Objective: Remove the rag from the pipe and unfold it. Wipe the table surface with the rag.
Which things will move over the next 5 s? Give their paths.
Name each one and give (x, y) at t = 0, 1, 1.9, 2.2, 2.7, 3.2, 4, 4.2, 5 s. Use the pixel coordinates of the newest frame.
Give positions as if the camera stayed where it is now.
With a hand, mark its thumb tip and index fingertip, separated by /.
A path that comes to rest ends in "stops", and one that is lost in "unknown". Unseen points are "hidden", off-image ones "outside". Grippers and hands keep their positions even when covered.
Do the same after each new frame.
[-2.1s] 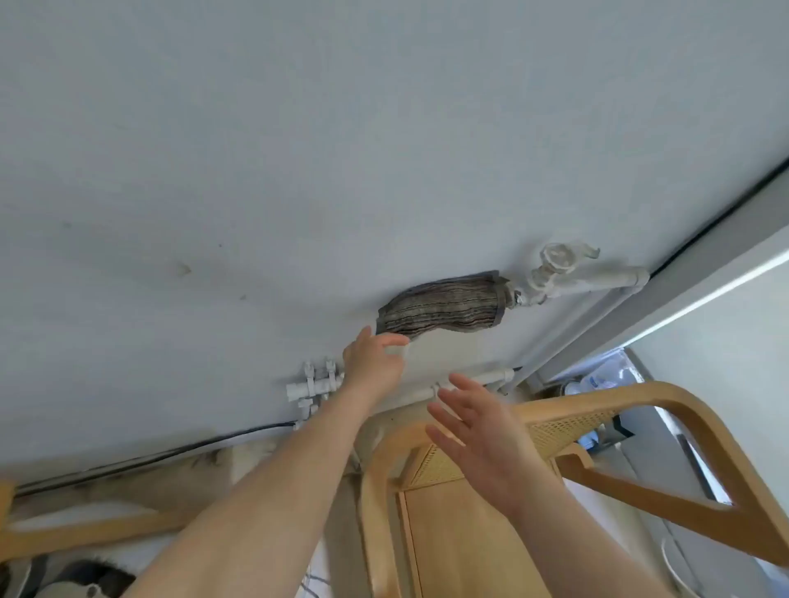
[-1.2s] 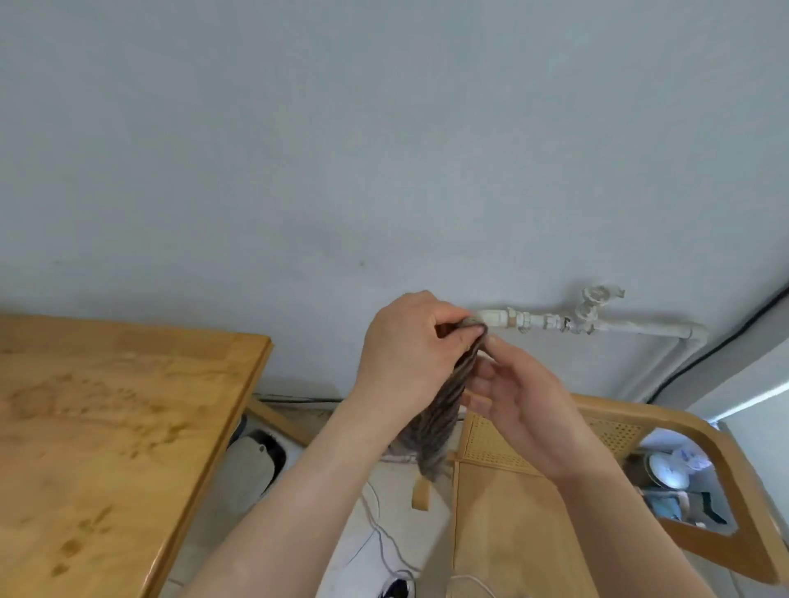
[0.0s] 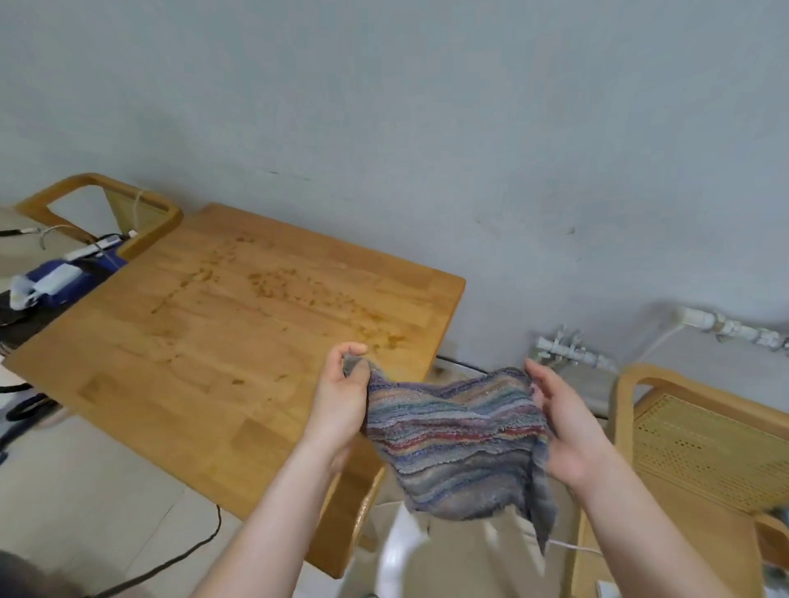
striped gray rag: (459, 444) (355, 438) (354, 380) (333, 423) (359, 370) (388, 317) (328, 377) (249, 417) (243, 389)
left hand: (363, 361)/(370, 352) (302, 419)/(294, 431) (275, 403)/(289, 388) (308, 359)/(319, 349) (324, 381)/(337, 373) (365, 336)/(370, 318) (181, 429)/(189, 416) (138, 429)/(138, 427) (110, 427)/(125, 436)
right hand: (518, 362)/(480, 379) (366, 416)/(370, 390) (329, 376)/(347, 355) (311, 427)/(324, 404) (340, 387)/(344, 369) (380, 326)/(382, 309) (310, 389)/(323, 359) (232, 440)/(245, 411) (229, 412)/(220, 396)

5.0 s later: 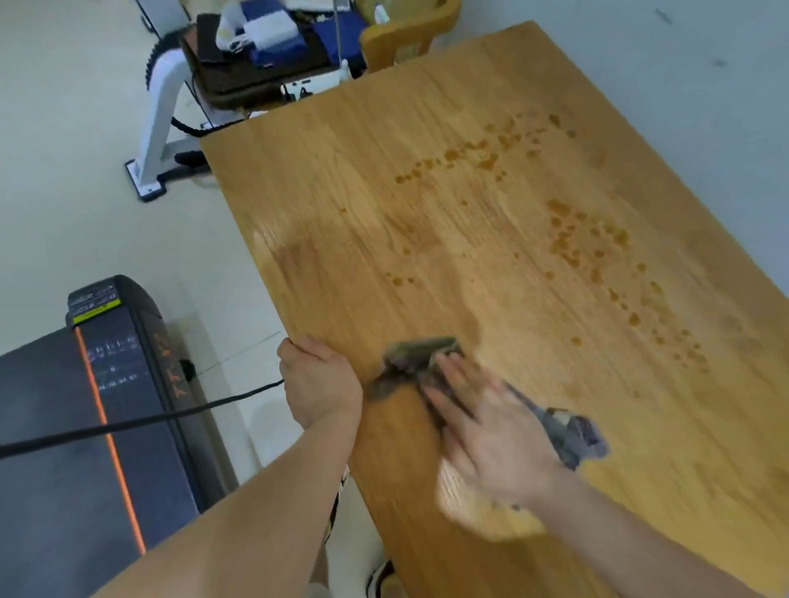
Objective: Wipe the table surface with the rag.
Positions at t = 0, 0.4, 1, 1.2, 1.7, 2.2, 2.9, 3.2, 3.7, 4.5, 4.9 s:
striped gray rag: (475, 401) (438, 389) (442, 354) (401, 284) (371, 268) (345, 217) (341, 237) (366, 282) (337, 250) (292, 154) (327, 123)
left hand: (293, 339)/(298, 345) (291, 341)/(302, 352) (296, 341)/(303, 346) (294, 342)/(295, 344) (284, 313)/(278, 297) (245, 215)/(223, 206) (249, 217)/(224, 208) (250, 216)/(227, 209) (250, 214)/(231, 206) (201, 118)/(226, 130) (214, 125)/(234, 129)
right hand: (446, 428)/(433, 379) (394, 419)/(389, 373) (415, 373)/(404, 335) (361, 290)/(371, 253) (330, 273)/(335, 234) (306, 218)/(316, 188) (307, 246)/(311, 218) (329, 297)/(325, 260) (295, 260)/(288, 220) (249, 151)/(254, 125) (288, 100)/(308, 91)

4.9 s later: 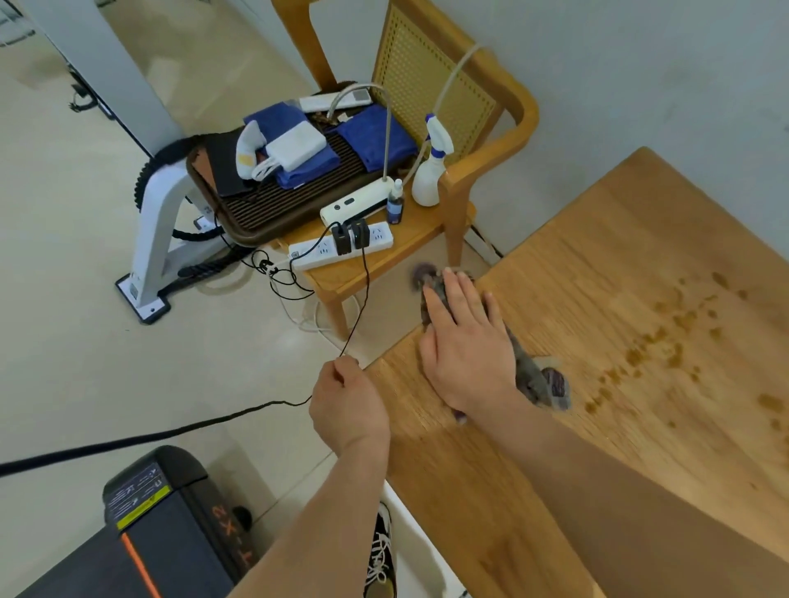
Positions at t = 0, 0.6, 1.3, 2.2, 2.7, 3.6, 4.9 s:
striped gray rag: (481, 342) (488, 344) (645, 519) (551, 327) (601, 352) (546, 407) (573, 315)
left hand: (338, 366)/(364, 366) (333, 364)/(359, 385) (413, 364)/(404, 329) (483, 269)/(467, 303) (485, 266)/(469, 296) (489, 266)/(473, 296) (490, 268)/(480, 289)
right hand: (431, 324)/(433, 288) (440, 329)/(448, 292) (601, 496)/(617, 458) (516, 288)/(529, 273) (568, 313)/(602, 296) (504, 417)/(497, 374) (534, 303)/(545, 270)

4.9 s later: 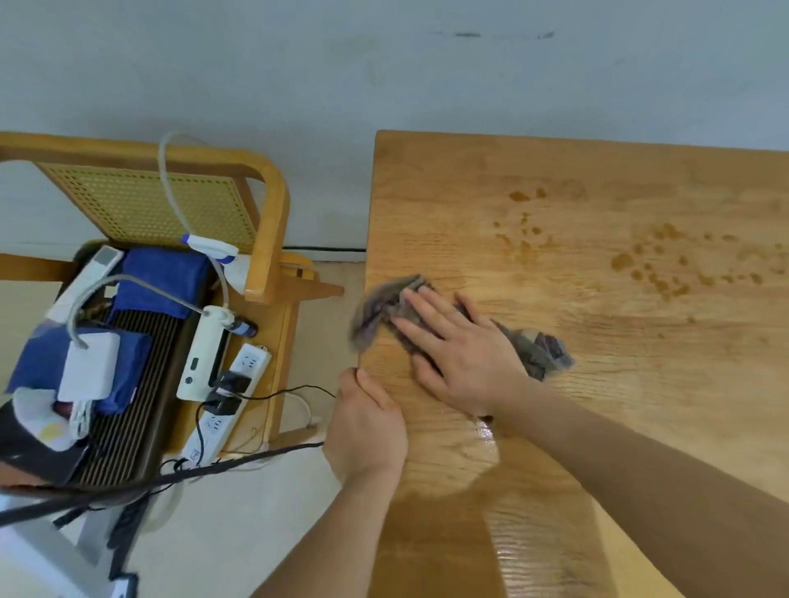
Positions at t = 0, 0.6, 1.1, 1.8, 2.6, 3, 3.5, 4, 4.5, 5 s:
striped gray rag: (450, 335) (453, 343) (440, 274) (419, 196) (442, 170) (494, 305) (535, 317) (485, 216) (537, 302) (541, 207)
left hand: (355, 371)/(366, 380) (370, 281)/(371, 277) (371, 268)/(372, 274) (373, 270)/(369, 269) (373, 267)/(368, 267) (373, 266)/(369, 273) (371, 268)/(369, 278) (375, 269)/(373, 273) (427, 275)/(406, 234) (477, 283)/(457, 247)
right hand: (415, 356)/(399, 315) (413, 341)/(422, 300) (404, 280)/(401, 246) (380, 192)/(377, 163) (403, 154)/(423, 125) (448, 304)/(457, 268) (491, 327)/(495, 284) (435, 206)/(462, 172) (490, 287)/(499, 249) (505, 201)/(505, 155)

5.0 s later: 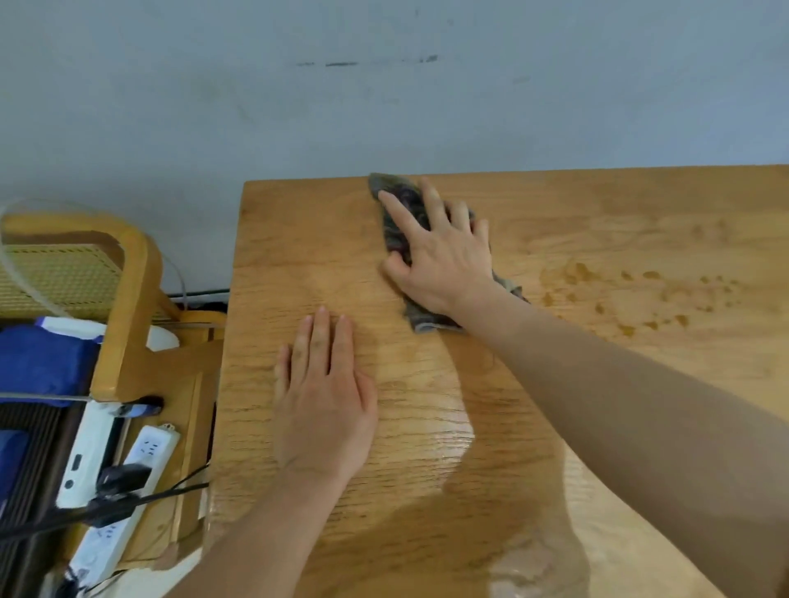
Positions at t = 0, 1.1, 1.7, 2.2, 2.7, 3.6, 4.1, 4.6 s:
striped gray rag: (438, 256) (486, 260) (446, 446) (448, 466) (574, 465) (553, 376) (559, 359) (552, 381)
left hand: (357, 364)/(338, 317) (354, 370)/(334, 322) (350, 374)/(336, 323) (351, 376)/(339, 327) (363, 378)/(348, 325) (459, 374)/(441, 328) (464, 379)/(444, 326) (476, 309)/(466, 269)
right hand: (393, 254)/(390, 200) (441, 239)/(455, 202) (391, 434)/(394, 380) (391, 439)/(409, 385) (527, 422)/(546, 374) (512, 349)/(516, 301) (515, 335)/(520, 291) (504, 358)/(501, 313)

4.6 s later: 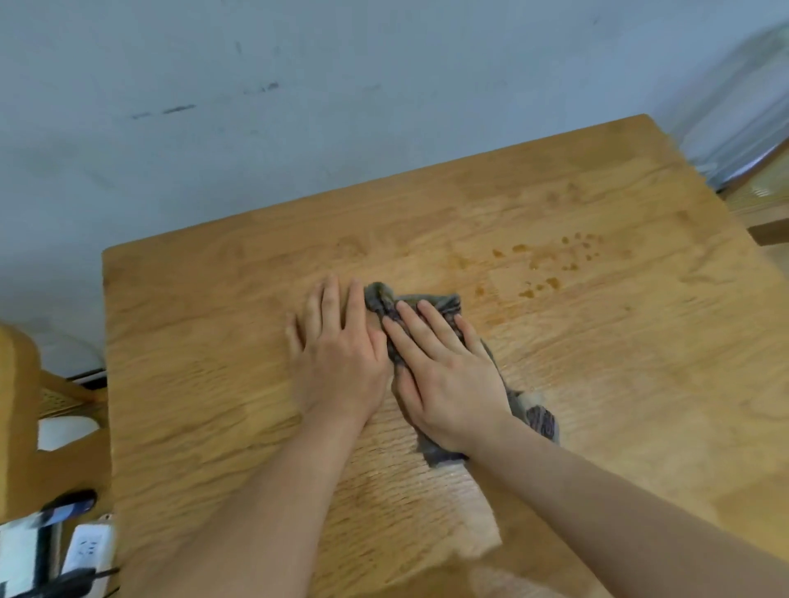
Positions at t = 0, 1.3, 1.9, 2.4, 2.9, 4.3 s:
striped gray rag: (450, 372) (448, 323) (464, 348) (513, 378) (500, 415) (647, 570)
left hand: (367, 322)/(352, 285) (367, 336)/(355, 310) (366, 330)/(355, 305) (363, 331)/(352, 305) (362, 333)/(354, 304) (439, 372)/(416, 322)
right hand: (401, 363)/(393, 319) (403, 308)/(398, 272) (421, 338)/(415, 299) (470, 363)/(463, 321) (463, 396)/(460, 349) (598, 514)/(621, 465)

